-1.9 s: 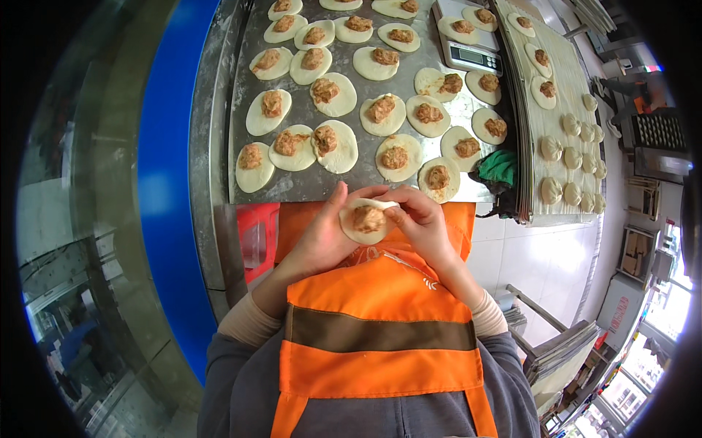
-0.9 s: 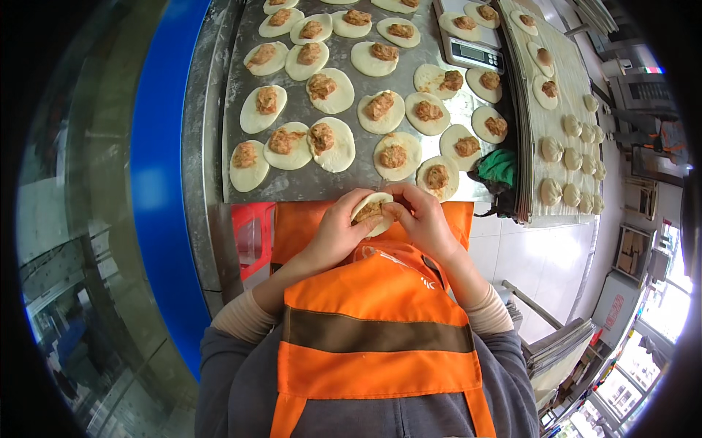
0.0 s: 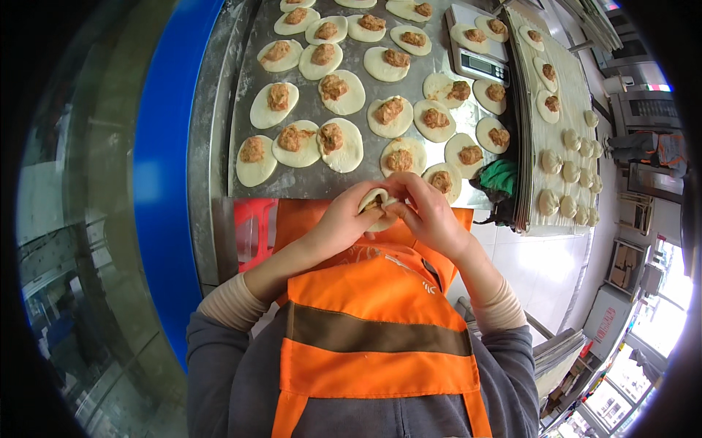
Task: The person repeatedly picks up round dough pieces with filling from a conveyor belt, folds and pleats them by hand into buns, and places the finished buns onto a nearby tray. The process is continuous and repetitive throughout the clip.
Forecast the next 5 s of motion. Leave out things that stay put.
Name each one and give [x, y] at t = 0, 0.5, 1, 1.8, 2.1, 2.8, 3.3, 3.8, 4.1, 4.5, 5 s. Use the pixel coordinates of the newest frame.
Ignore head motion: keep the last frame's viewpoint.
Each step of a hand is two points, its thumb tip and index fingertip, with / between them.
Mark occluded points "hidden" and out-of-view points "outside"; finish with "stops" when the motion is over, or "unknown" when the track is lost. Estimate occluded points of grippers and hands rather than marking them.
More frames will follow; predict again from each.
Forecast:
pleated filled dough bun: [376, 207] [376, 202] [369, 198] [374, 196] [372, 195] [368, 194] [362, 197] [358, 200] [360, 216] [370, 197] [403, 182]
left hand: [382, 207]/[388, 193] [382, 207]/[390, 190] [376, 199]/[386, 179] [363, 169]/[383, 169] [356, 159]/[380, 175] [356, 164]/[380, 173] [351, 162]/[377, 175] [347, 163]/[372, 188] [363, 160]/[382, 203] [349, 161]/[381, 179] [364, 141]/[400, 143]
right hand: [393, 206]/[394, 195] [389, 204]/[386, 195] [390, 197]/[386, 186] [389, 192]/[385, 176] [387, 197]/[381, 182] [387, 193]/[386, 181] [379, 194]/[379, 186] [377, 197]/[377, 190] [375, 213]/[367, 203] [379, 203]/[383, 189] [401, 201]/[404, 156]

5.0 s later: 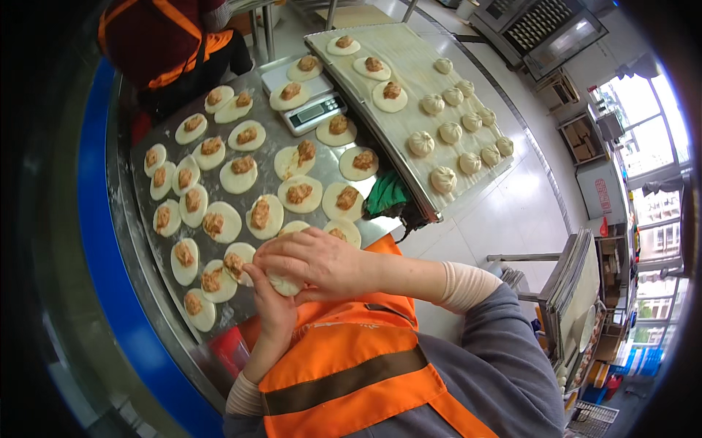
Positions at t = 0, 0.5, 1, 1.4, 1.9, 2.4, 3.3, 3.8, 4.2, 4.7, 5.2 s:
pleated filled dough bun: [284, 278] [410, 113] [405, 115] [405, 115] [405, 115] [405, 115] [391, 118] stops
round dough wrapper with filling: [389, 96] [389, 96] [389, 96] [385, 98] [367, 93] [338, 154] [323, 247] [335, 249] [342, 242] [326, 221] [308, 250]
left hand: [243, 264]/[275, 241] [271, 257]/[290, 253] [344, 136]/[351, 138] [384, 100]/[368, 89] [371, 104]/[363, 91] [337, 150]/[328, 138] [312, 240]/[313, 235] [326, 243]/[329, 238] [336, 244]/[335, 231] [328, 221]/[315, 192] [322, 254]/[309, 238]
right hand: [294, 290]/[267, 263] [404, 127]/[405, 103] [399, 96]/[405, 93] [392, 94]/[398, 95] [372, 94]/[368, 89] [346, 145]/[331, 149] [386, 128]/[382, 109] [426, 115]/[420, 96] [422, 104]/[421, 85] [345, 201]/[333, 202] [335, 247]/[330, 239]

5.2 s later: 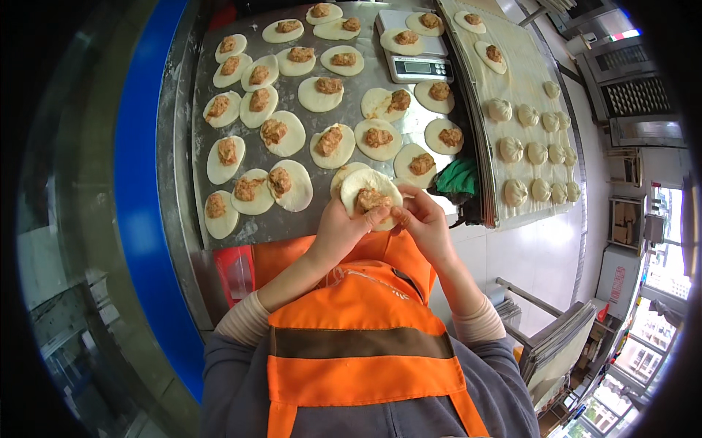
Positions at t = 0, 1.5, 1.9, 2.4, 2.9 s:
round dough wrapper with filling: [371, 198] [357, 231] [356, 225] [353, 228] [350, 224]
left hand: [383, 207]/[373, 185] [360, 232]/[361, 215] [357, 216]/[366, 205] [357, 226]/[365, 209] [353, 216]/[359, 197]
right hand: [396, 206]/[393, 195] [371, 223]/[368, 212] [378, 213]/[373, 203] [372, 225]/[362, 216] [371, 216]/[362, 205]

